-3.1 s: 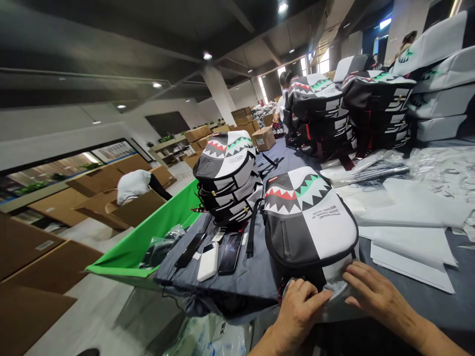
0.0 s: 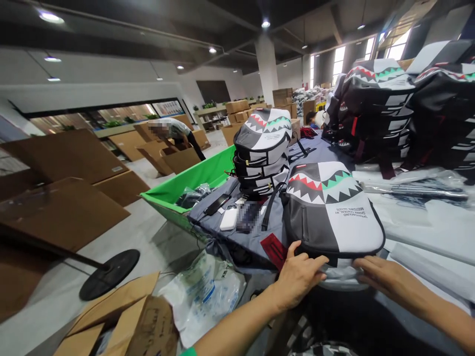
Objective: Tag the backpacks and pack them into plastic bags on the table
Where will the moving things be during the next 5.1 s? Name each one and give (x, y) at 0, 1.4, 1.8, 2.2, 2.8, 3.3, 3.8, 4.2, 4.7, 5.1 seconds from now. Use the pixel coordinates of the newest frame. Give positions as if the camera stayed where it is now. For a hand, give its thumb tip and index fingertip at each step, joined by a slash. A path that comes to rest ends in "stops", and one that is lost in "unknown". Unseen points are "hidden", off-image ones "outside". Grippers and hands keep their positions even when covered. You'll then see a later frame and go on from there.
black and white shark-teeth backpack: (332, 218) (331, 221) (330, 222) (332, 221) (332, 222) (333, 219) (337, 221) (332, 217) (336, 215) (342, 220)
translucent white wrapping sheet: (341, 275) (346, 282) (338, 286) (351, 285) (361, 285) (341, 275) (389, 274) (383, 276) (380, 274) (383, 278)
left hand: (325, 274)/(324, 262) (325, 283)/(317, 284) (314, 288)/(321, 291) (332, 282)/(335, 279) (354, 295)/(338, 291) (327, 279)/(332, 263) (393, 288)/(369, 299) (375, 284)/(363, 296) (381, 298)/(364, 297) (395, 322)/(362, 294)
right hand: (362, 274)/(357, 272) (371, 267)/(371, 281) (376, 292)/(365, 296) (374, 273)/(373, 279) (376, 277)/(373, 270) (364, 276)/(353, 272) (433, 312)/(421, 291) outside outside (386, 296)/(375, 305)

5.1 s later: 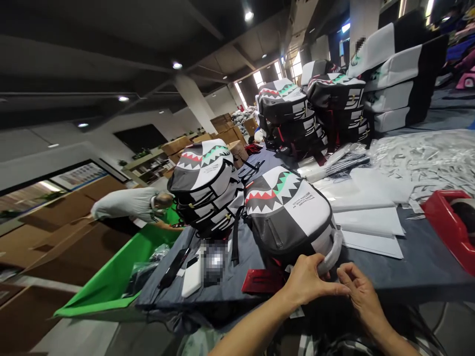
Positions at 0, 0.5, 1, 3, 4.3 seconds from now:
black and white shark-teeth backpack: (289, 220) (290, 218) (290, 216) (269, 239) (266, 226)
translucent white wrapping sheet: (332, 253) (334, 248) (334, 252) (280, 310) (272, 287)
translucent white wrapping sheet: hidden hidden hidden (361, 234) (372, 231)
left hand: (349, 288)/(325, 278) (330, 267)/(335, 273) (328, 268)/(330, 256) (275, 324)/(280, 308) (386, 282)/(375, 258)
right hand: (338, 269)/(339, 279) (324, 264)/(326, 263) (339, 263)/(349, 275) (356, 234)/(363, 231) (383, 223)/(388, 225)

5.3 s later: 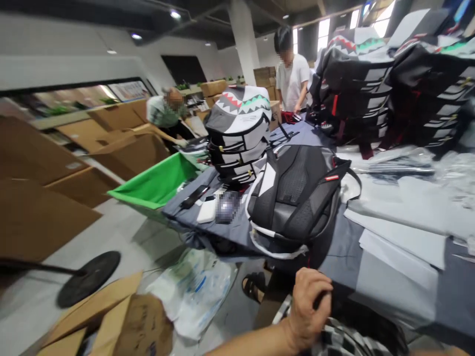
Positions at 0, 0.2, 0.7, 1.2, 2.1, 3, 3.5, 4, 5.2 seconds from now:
translucent white wrapping sheet: (353, 294) (339, 306) (339, 300) (322, 256) (314, 254) (305, 269) (308, 257) (302, 261) (311, 262)
left hand: (325, 296)/(332, 289) (313, 270)/(307, 257) (308, 257)/(310, 273) (331, 288)/(322, 277) unknown

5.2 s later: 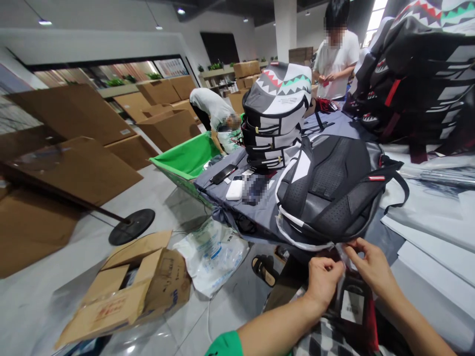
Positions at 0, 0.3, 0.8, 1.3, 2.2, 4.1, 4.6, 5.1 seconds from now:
translucent white wrapping sheet: (343, 262) (345, 260) (345, 266) (355, 278) (352, 266) (344, 276) (343, 274) (349, 259)
left hand: (348, 259)/(339, 275) (352, 261)/(346, 252) (348, 254)/(342, 247) (350, 255)/(341, 254) (355, 255)/(345, 250) (347, 246)/(333, 245) (303, 291)/(306, 278) (376, 317)/(378, 297)
right hand: (344, 244)/(344, 251) (344, 245)/(343, 251) (353, 252)/(353, 252) outside (369, 263)/(372, 273) (344, 245)/(355, 259) (351, 254)/(360, 262) (340, 259)/(354, 270)

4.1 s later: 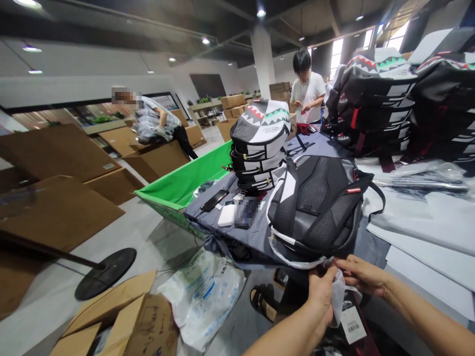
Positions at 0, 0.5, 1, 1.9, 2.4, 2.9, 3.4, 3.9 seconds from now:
black and white shark-teeth backpack: (315, 208) (315, 208) (315, 208) (316, 208) (339, 218) (337, 209) (321, 200) (335, 214)
translucent white wrapping sheet: (338, 289) (337, 287) (342, 271) (332, 296) hidden hidden hidden hidden
left hand: (338, 258)/(327, 259) (301, 312)/(304, 298) (374, 328)/(373, 307) (280, 203)/(275, 193) (279, 216)/(278, 211) (286, 160)/(283, 164) (282, 156)/(275, 166) (318, 167)/(308, 175)
right hand: (335, 257)/(349, 270) (342, 265)/(354, 273) (335, 272)/(350, 282) (325, 241)/(319, 222) unknown

